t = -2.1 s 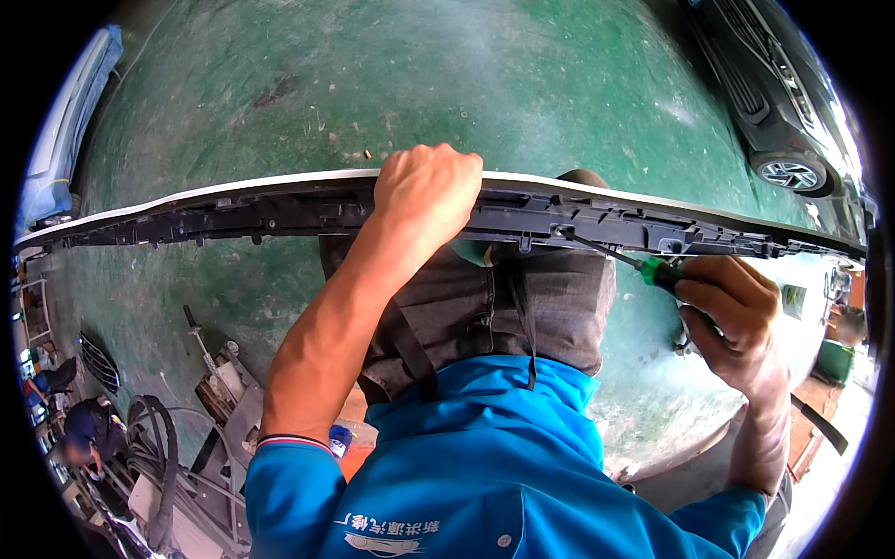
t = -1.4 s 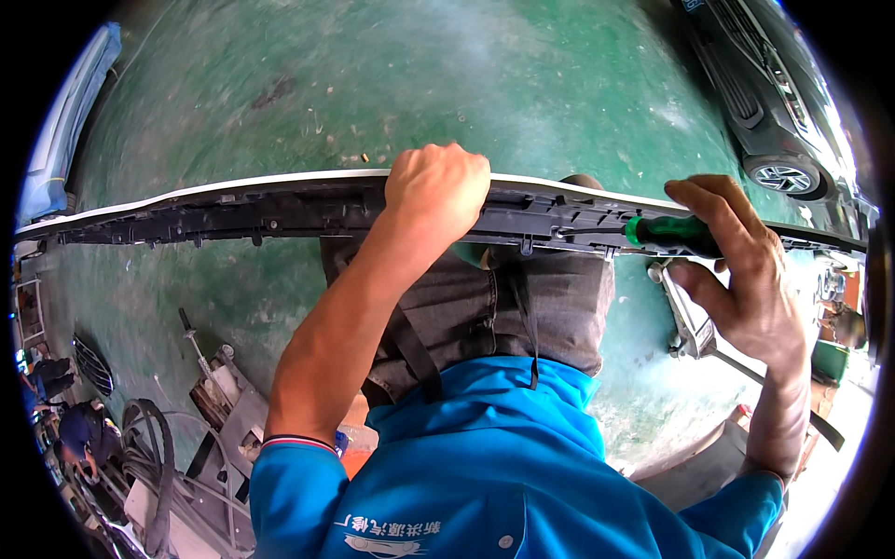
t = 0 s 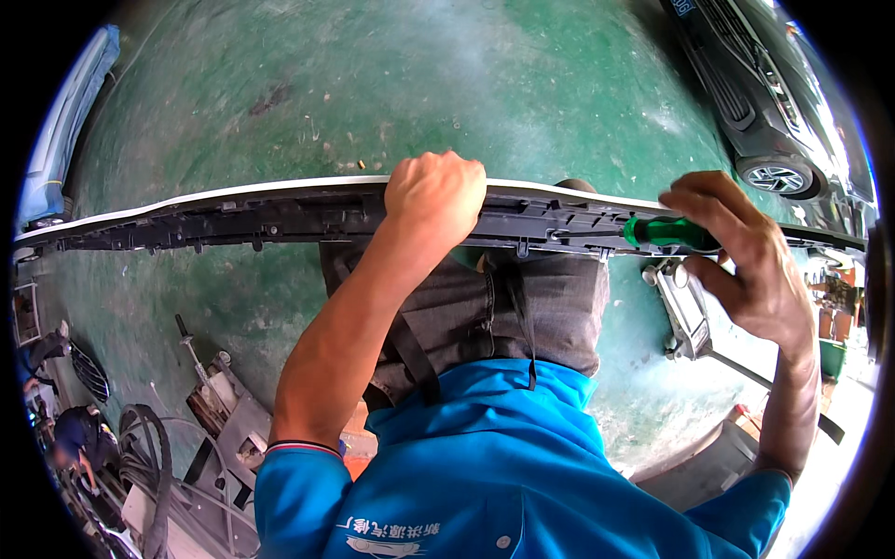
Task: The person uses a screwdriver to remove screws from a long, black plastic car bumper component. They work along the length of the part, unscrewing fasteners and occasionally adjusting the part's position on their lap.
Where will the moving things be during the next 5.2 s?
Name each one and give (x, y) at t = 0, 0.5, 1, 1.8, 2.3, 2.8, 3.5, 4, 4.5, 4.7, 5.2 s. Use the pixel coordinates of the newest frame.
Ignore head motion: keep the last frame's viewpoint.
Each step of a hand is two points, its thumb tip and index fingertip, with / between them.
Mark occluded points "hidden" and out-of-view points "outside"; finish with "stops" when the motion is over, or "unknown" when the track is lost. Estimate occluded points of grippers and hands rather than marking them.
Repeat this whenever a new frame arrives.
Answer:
right hand: (676, 245)/(679, 209) (676, 232)/(688, 204) (666, 236)/(676, 199) (674, 249)/(676, 218) (672, 258)/(667, 220) (679, 258)/(670, 230) (672, 240)/(675, 225) (670, 251)/(670, 222) (666, 257)/(655, 212) (657, 252)/(658, 233) (694, 270)/(699, 242)

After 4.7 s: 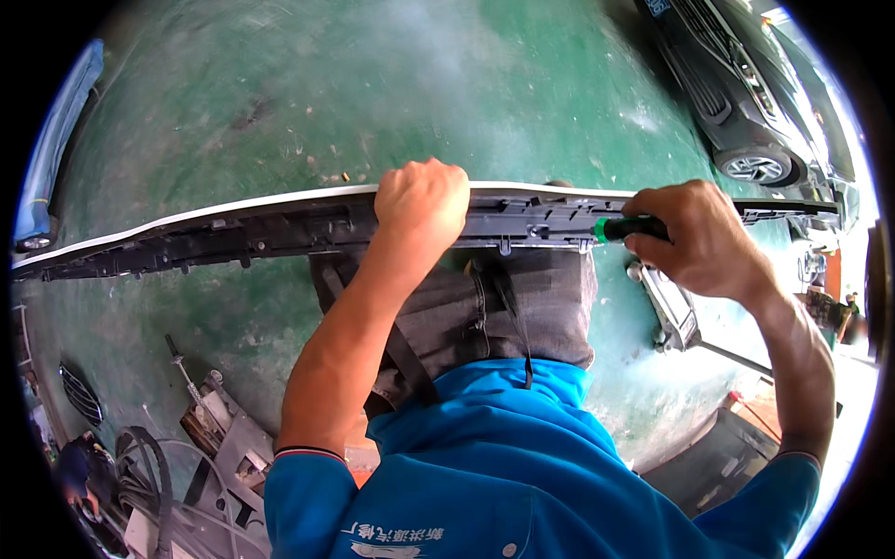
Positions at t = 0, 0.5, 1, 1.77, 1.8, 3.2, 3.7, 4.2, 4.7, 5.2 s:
long black plastic bumper trim with white edge: (475, 218) (468, 218) (472, 219) (476, 220) (477, 220) (567, 217) (593, 221) (611, 231) (618, 233) (622, 236)
green and black screwdriver: (606, 229) (632, 234) (525, 338) (466, 342) (467, 341) (669, 269) (670, 294) (676, 300) (659, 294) (652, 295)
left hand: (452, 198)/(437, 195) (447, 198)/(434, 198) (450, 199)/(436, 193) (440, 210)/(427, 194) (439, 210)/(427, 194) (501, 242)/(494, 174) (589, 248)/(572, 194) (609, 219)/(612, 199) (611, 226)/(612, 207) (612, 230)/(617, 211)
right hand: (641, 241)/(640, 223) (678, 256)/(680, 228) (523, 343)/(519, 332) (478, 336)/(481, 326) (480, 335)/(482, 324) (660, 264)/(665, 257) (657, 281)/(665, 272) (655, 286)/(658, 277) (636, 280)/(638, 273) (634, 273)/(635, 270)

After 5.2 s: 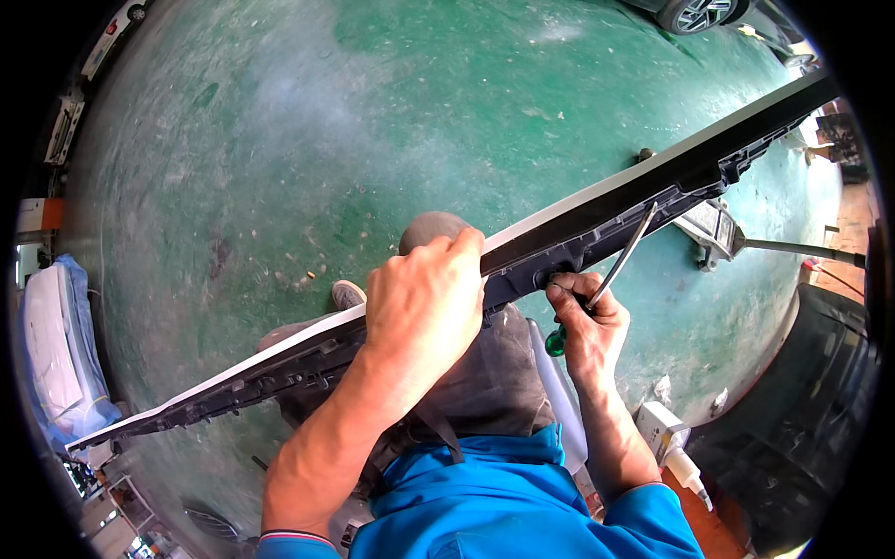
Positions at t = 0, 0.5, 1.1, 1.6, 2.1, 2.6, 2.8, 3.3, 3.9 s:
green and black screwdriver: (592, 303) (594, 303) (603, 298) (598, 300) (597, 296) (811, 278) (725, 335) (711, 308) (699, 308)
left hand: (471, 278)/(466, 251) (472, 280)/(466, 254) (467, 279)/(465, 259) (472, 279)/(465, 254) (473, 277)/(465, 253) (472, 268)/(460, 250) stops
right hand: (552, 289)/(556, 282) (556, 285)/(560, 281) (566, 279)/(576, 275) (561, 282)/(572, 276) (561, 280)/(572, 277) (738, 313)/(743, 274) (708, 370)/(715, 316) (751, 352)/(769, 323) (739, 345)/(754, 318)

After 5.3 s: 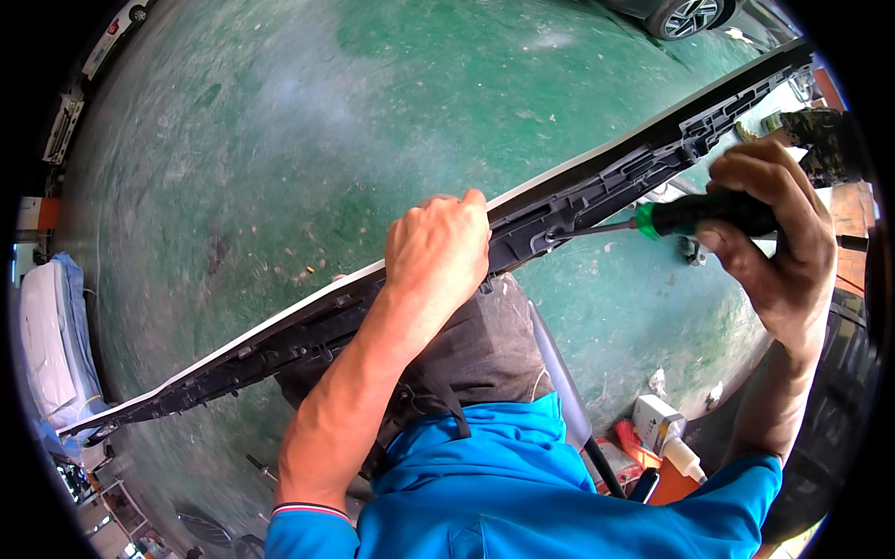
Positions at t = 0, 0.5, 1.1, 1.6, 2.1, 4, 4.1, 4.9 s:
green and black screwdriver: (649, 219) (617, 215) (635, 210) (638, 210) (644, 208) (644, 227) (644, 223) (639, 221)
right hand: (705, 246)/(721, 184) (688, 219)/(670, 151) (695, 206)/(685, 130) (703, 205)/(698, 134) (708, 211)/(704, 126) (711, 232)/(707, 184) (709, 226)/(708, 184) (703, 220)/(704, 185)

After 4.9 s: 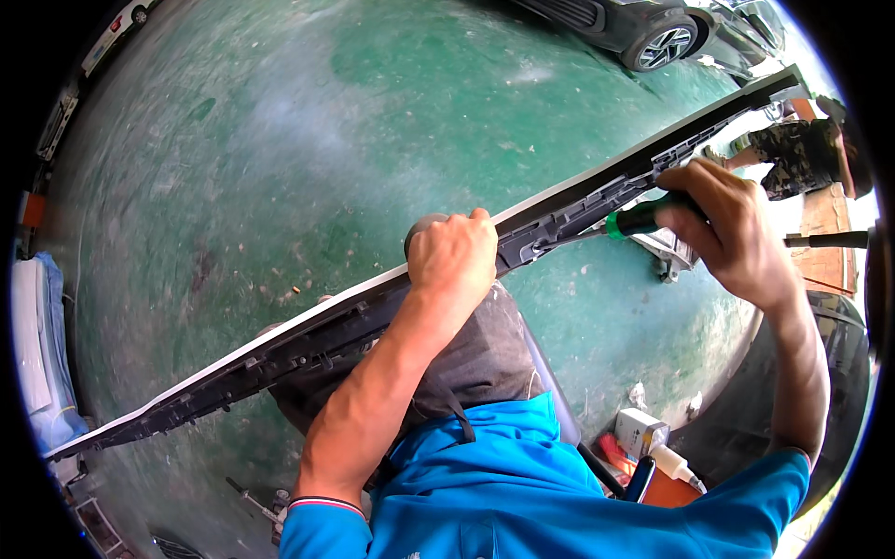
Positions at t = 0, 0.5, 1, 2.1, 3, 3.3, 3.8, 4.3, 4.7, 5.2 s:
long black plastic bumper trim with white edge: (502, 246) (501, 247) (503, 245) (495, 247) (497, 249) (485, 254) (481, 255) (477, 250) (383, 301) (384, 296)
green and black screwdriver: (617, 225) (612, 227) (616, 228) (604, 221) (601, 228) (604, 226) (600, 220) (645, 231) (639, 270) (534, 349)
small silver screw: (538, 249) (535, 251) (535, 250) (525, 248) (531, 248) (527, 252) (524, 253) stops
left hand: (477, 240)/(468, 238) (476, 239)/(466, 239) (476, 238)/(468, 237) (471, 239)/(461, 240) (472, 245)/(463, 242) (465, 250)/(453, 243) (465, 253)/(452, 246) (460, 244)/(447, 242) (466, 245)/(451, 241) (462, 246)/(459, 241)
right hand: (669, 219)/(668, 193) (659, 219)/(662, 191) (669, 226)/(671, 207) (649, 224)/(648, 195) (637, 238)/(635, 210) (638, 232)/(634, 212) (632, 227)/(637, 209) (680, 245)/(676, 217) (606, 296)/(599, 269) (552, 367)/(534, 351)

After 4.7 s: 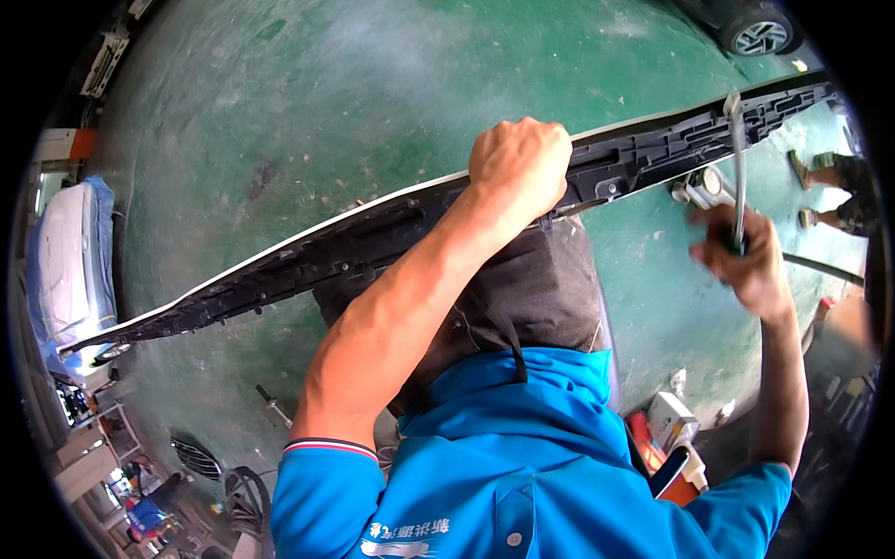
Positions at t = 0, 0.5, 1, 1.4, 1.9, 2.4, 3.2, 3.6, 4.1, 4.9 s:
long black plastic bumper trim with white edge: (454, 210) (458, 203) (445, 207) (449, 214) (448, 212) (450, 215) (439, 220) (555, 184) (567, 177) (608, 165)
green and black screwdriver: (738, 235) (613, 294) hidden hidden hidden hidden hidden (387, 260) (483, 294) (483, 294)
small silver screw: (613, 189) (614, 186) (614, 185) (612, 187) (612, 185) (611, 188) (613, 186) (611, 188) (612, 187) (637, 183)
left hand: (555, 166)/(540, 158) (553, 163)/(550, 158) (564, 160)/(546, 155) (558, 163)/(551, 158) (563, 166)/(546, 159) (552, 167)/(550, 160) (550, 173)/(537, 162) (545, 178)/(535, 160) (544, 182)/(537, 152) (559, 188)/(551, 132)
right hand: (696, 256)/(694, 224) (624, 321)/(609, 297) (481, 310)/(464, 291) (457, 324)/(450, 316) (454, 320)/(449, 312) (436, 312)/(420, 308) (442, 320)/(434, 304) (422, 309)/(416, 291) (553, 271)/(550, 254) (783, 125)/(778, 117)

